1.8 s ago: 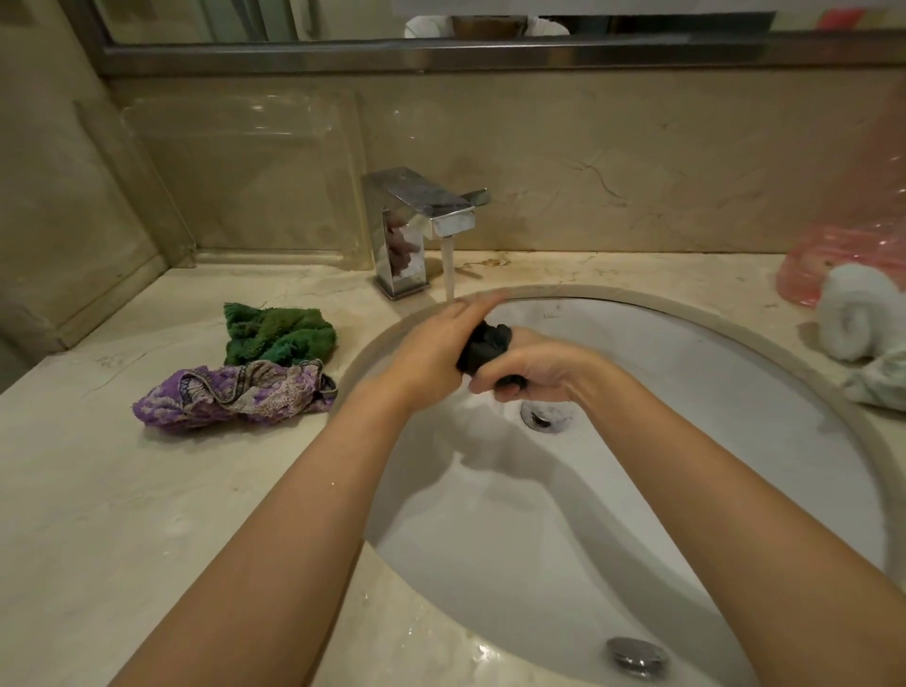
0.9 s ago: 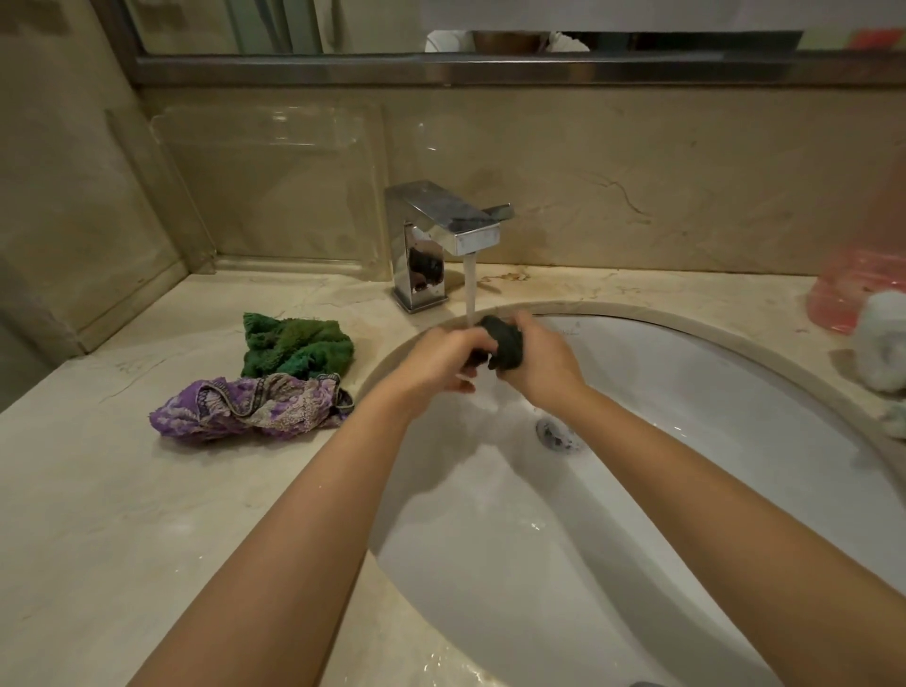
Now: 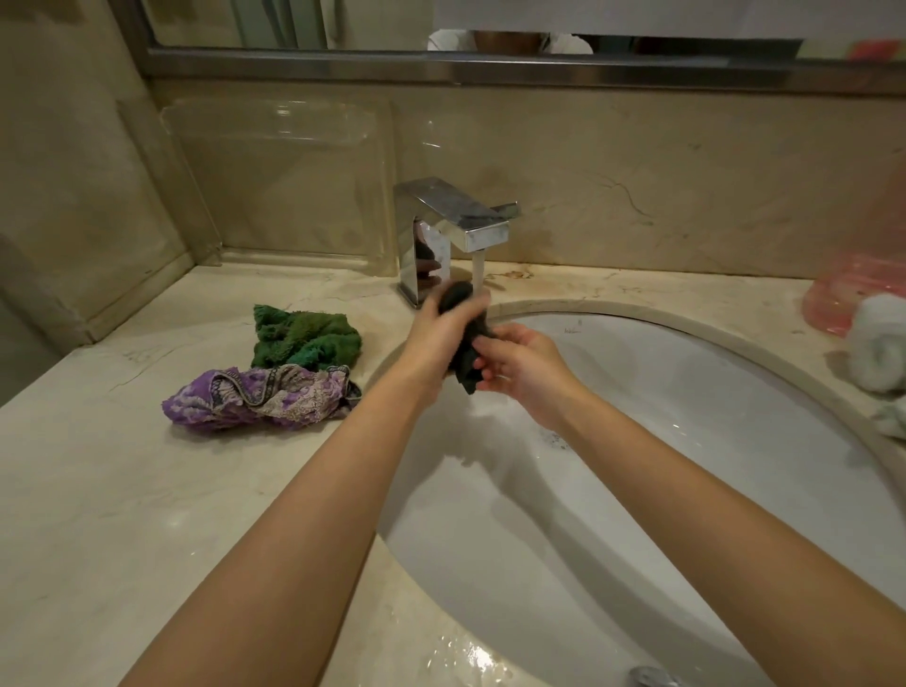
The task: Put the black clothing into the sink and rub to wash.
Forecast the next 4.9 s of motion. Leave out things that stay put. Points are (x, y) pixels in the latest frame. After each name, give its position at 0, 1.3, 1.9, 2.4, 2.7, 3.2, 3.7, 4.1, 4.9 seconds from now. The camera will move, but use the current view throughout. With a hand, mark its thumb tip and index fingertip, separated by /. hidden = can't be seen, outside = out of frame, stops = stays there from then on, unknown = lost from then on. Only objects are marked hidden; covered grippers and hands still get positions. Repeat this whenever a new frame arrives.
black cloth: (466, 337) (496, 377) (590, 433) (642, 338) (600, 347) (590, 337) (621, 361) (628, 383) (698, 445)
left hand: (484, 290)/(470, 291) (503, 319)/(520, 353) (565, 441)/(598, 380) (582, 332)/(598, 297) (569, 357)/(565, 370) (571, 361)/(574, 350) (582, 394)/(566, 333) (611, 317)/(623, 364) (638, 434)/(656, 432)
right hand: (469, 343)/(471, 339) (504, 276)/(513, 223) (579, 437)/(547, 425) (601, 379)/(604, 356) (591, 346)/(589, 336) (585, 323)/(581, 307) (609, 394)/(632, 387) (597, 404)/(612, 366) (695, 404)/(685, 423)

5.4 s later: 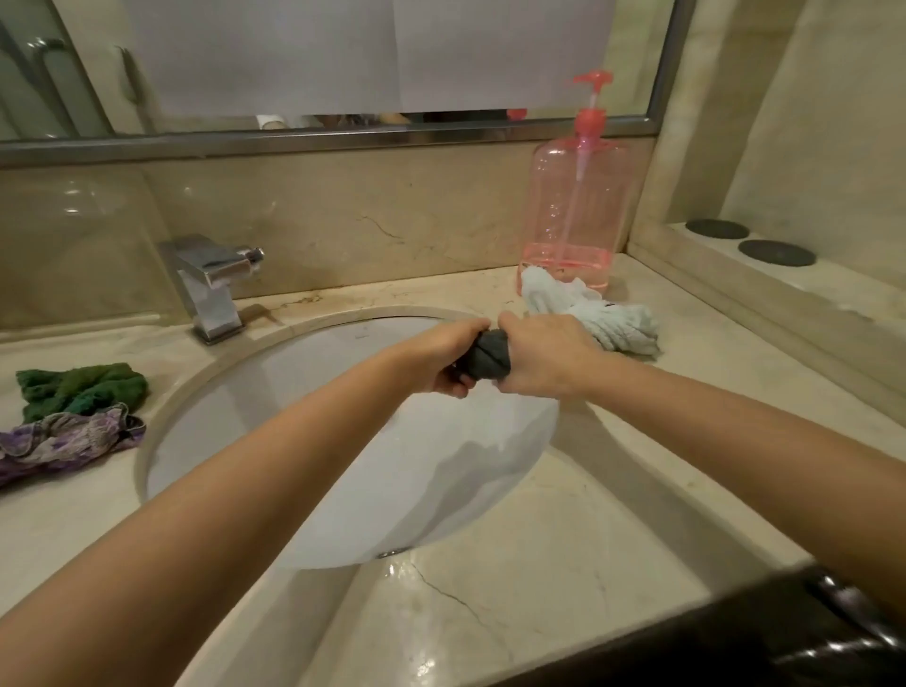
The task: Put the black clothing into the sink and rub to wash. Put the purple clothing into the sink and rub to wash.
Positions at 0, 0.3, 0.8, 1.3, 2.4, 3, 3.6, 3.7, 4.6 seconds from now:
black cloth: (486, 356) (601, 293) (610, 291) (618, 296) hidden hidden hidden hidden hidden
purple patterned cloth: (68, 441) (68, 441) (68, 441) (68, 441) (204, 382) (253, 357) (258, 354) (262, 358) (297, 369)
left hand: (486, 329)/(486, 353) (591, 286)/(589, 275) (536, 356)/(552, 350) (327, 413)/(362, 422) (226, 396)/(193, 376) (267, 332)/(268, 341) (233, 318)/(245, 337) (230, 322)/(245, 335) (284, 347)/(291, 351)
right hand: (492, 370)/(501, 338) (582, 311)/(625, 275) (608, 305)/(602, 283) (404, 395)/(392, 401) (294, 403)/(274, 381) (267, 312)/(251, 262) (280, 344)/(280, 323) (279, 344)/(286, 326) (319, 318)/(313, 328)

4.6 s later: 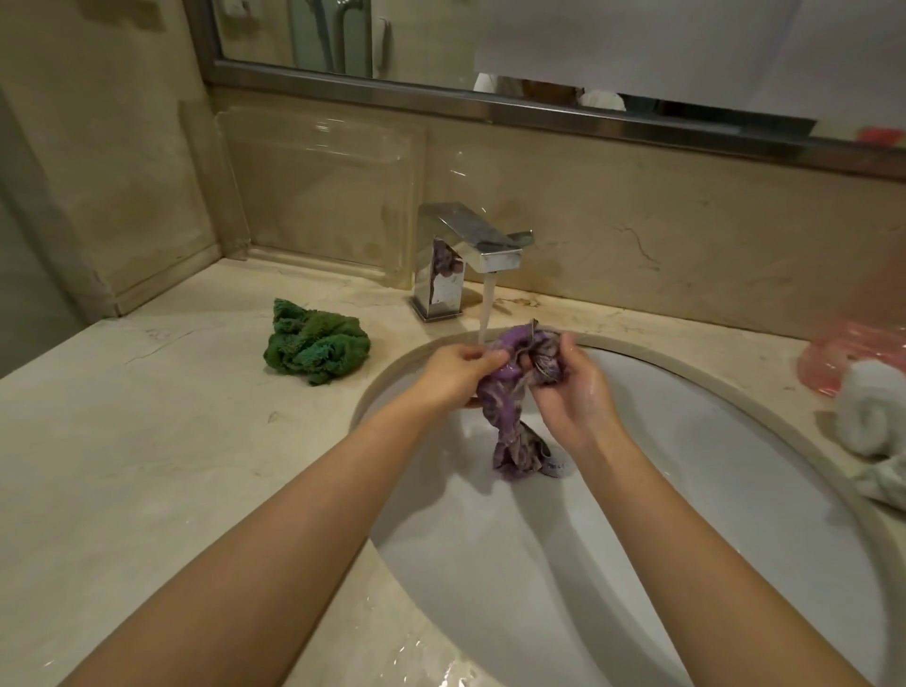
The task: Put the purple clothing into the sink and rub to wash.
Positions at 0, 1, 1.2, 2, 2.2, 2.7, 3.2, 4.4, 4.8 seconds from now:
purple patterned cloth: (515, 385) (481, 390) (469, 389) (473, 378) (487, 386) (515, 403) (524, 388) (483, 396) (489, 395)
left hand: (506, 354)/(504, 358) (440, 316)/(455, 318) (439, 314)/(462, 311) (468, 289)/(470, 291) (476, 316)/(464, 294) (464, 351)/(481, 358) (412, 307)/(493, 318) (483, 319)/(478, 317) (451, 333)/(463, 286)
right hand: (552, 333)/(530, 339) (524, 357)/(520, 362) (503, 343)/(502, 355) (489, 364)/(475, 350) (527, 336)/(501, 341) (558, 339)/(529, 338) (577, 324)/(539, 329) (499, 336)/(494, 331) (525, 348)/(516, 354)

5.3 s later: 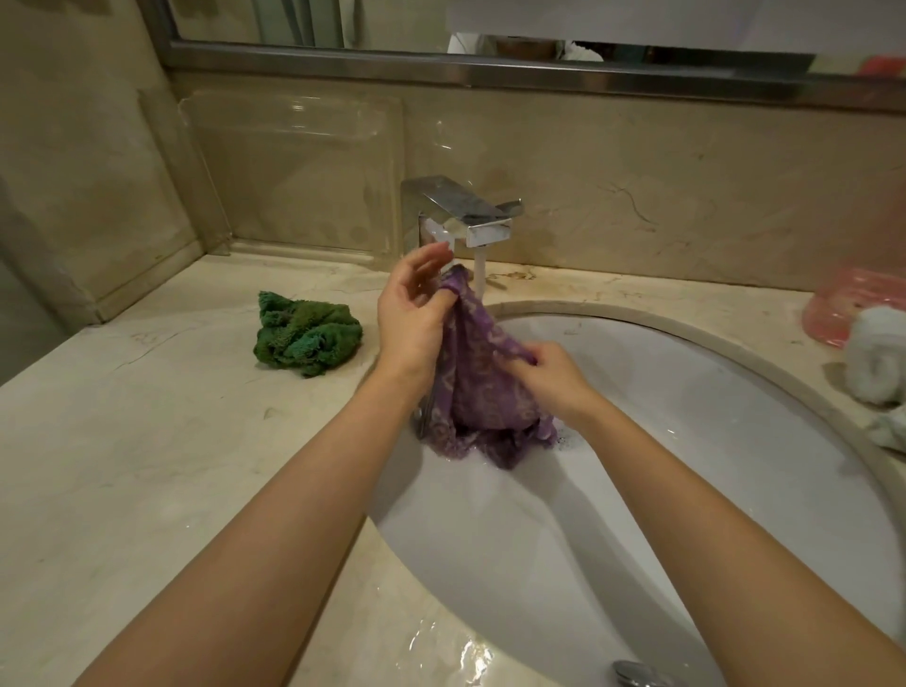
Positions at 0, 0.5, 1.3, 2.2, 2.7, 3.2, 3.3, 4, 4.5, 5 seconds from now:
purple patterned cloth: (481, 377) (519, 372) (473, 361) (480, 365) (483, 364) (468, 322) (470, 325) (500, 345) (498, 359) (532, 334)
left hand: (455, 292)/(450, 252) (536, 351)/(522, 362) (454, 321)/(458, 309) (469, 305)/(490, 325) (479, 330)/(502, 365) (431, 266)/(454, 279) (435, 261)/(458, 271) (436, 282)/(451, 289) (439, 279)/(443, 274) (498, 330)/(497, 347)
right hand: (492, 357)/(491, 369) (554, 271)/(535, 280) (484, 353)/(457, 386) (497, 302)/(483, 330) (498, 291)/(502, 339) (487, 332)/(472, 364) (480, 339)/(476, 351) (543, 324)/(527, 310) (565, 293)/(517, 298) (630, 261)/(541, 247)

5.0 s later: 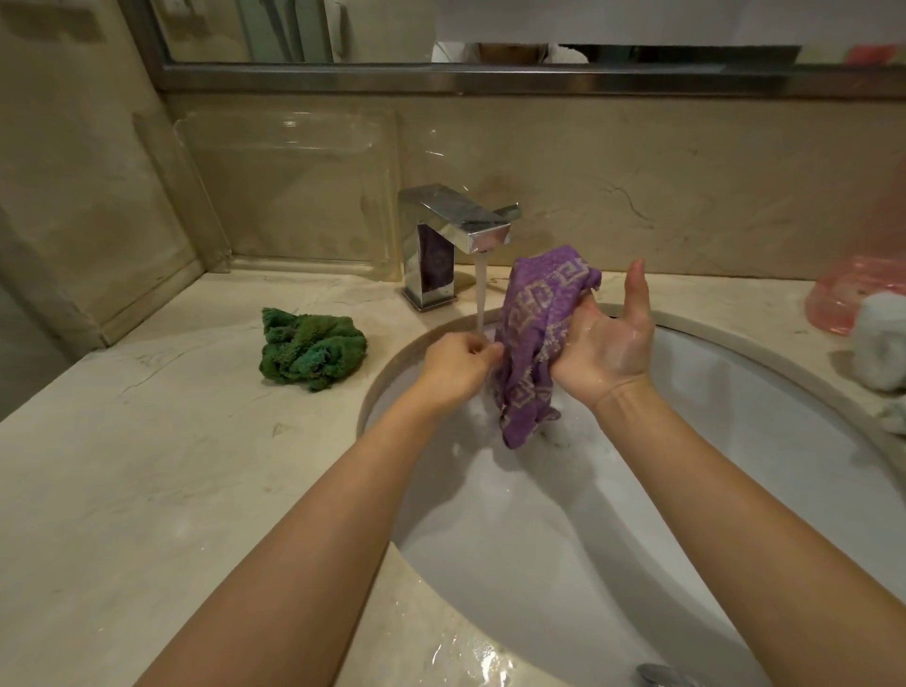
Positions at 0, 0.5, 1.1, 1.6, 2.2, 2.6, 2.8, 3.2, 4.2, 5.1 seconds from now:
purple patterned cloth: (537, 337) (520, 344) (465, 367) (470, 374) (498, 335) (482, 339) (488, 352) (490, 331) (492, 348) (487, 327)
left hand: (502, 335)/(502, 352) (486, 327)/(492, 328) (444, 288)/(447, 297) (444, 289)/(451, 300) (514, 383)/(493, 348) (475, 291)/(478, 303) (472, 281)/(474, 311) (489, 296)/(437, 296) (481, 290)/(471, 308) (435, 317)/(460, 305)
right hand: (632, 260)/(542, 250) (592, 267)/(531, 277) (485, 353)/(483, 372) (484, 356)/(476, 376) (538, 295)/(502, 295) (516, 355)/(499, 348) (527, 326)/(470, 340) (508, 295)/(477, 319) (493, 318)/(482, 326) (533, 294)/(510, 292)

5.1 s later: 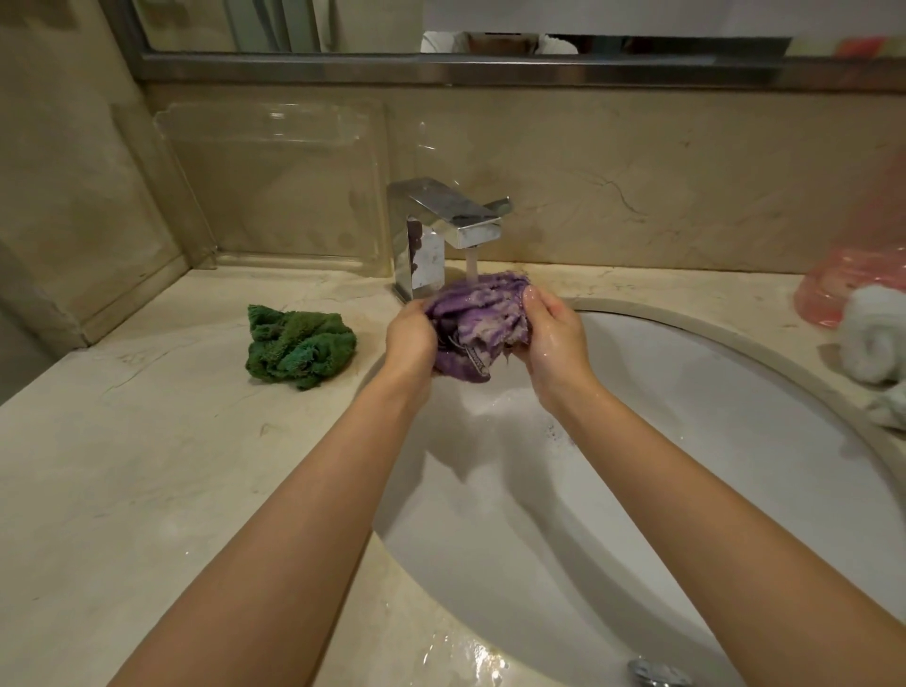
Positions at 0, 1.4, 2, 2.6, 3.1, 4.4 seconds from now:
purple patterned cloth: (478, 323) (513, 358) (472, 396) (520, 322) (501, 347) (498, 353)
left hand: (426, 313)/(451, 300) (476, 294)/(486, 330) (407, 263)/(450, 281) (484, 290)/(508, 317) (498, 301)/(517, 344) (475, 288)/(491, 308)
right hand: (524, 289)/(501, 288) (524, 302)/(511, 295) (472, 376)/(473, 384) (546, 269)/(517, 263) (544, 271)/(525, 262) (501, 292)/(500, 317)

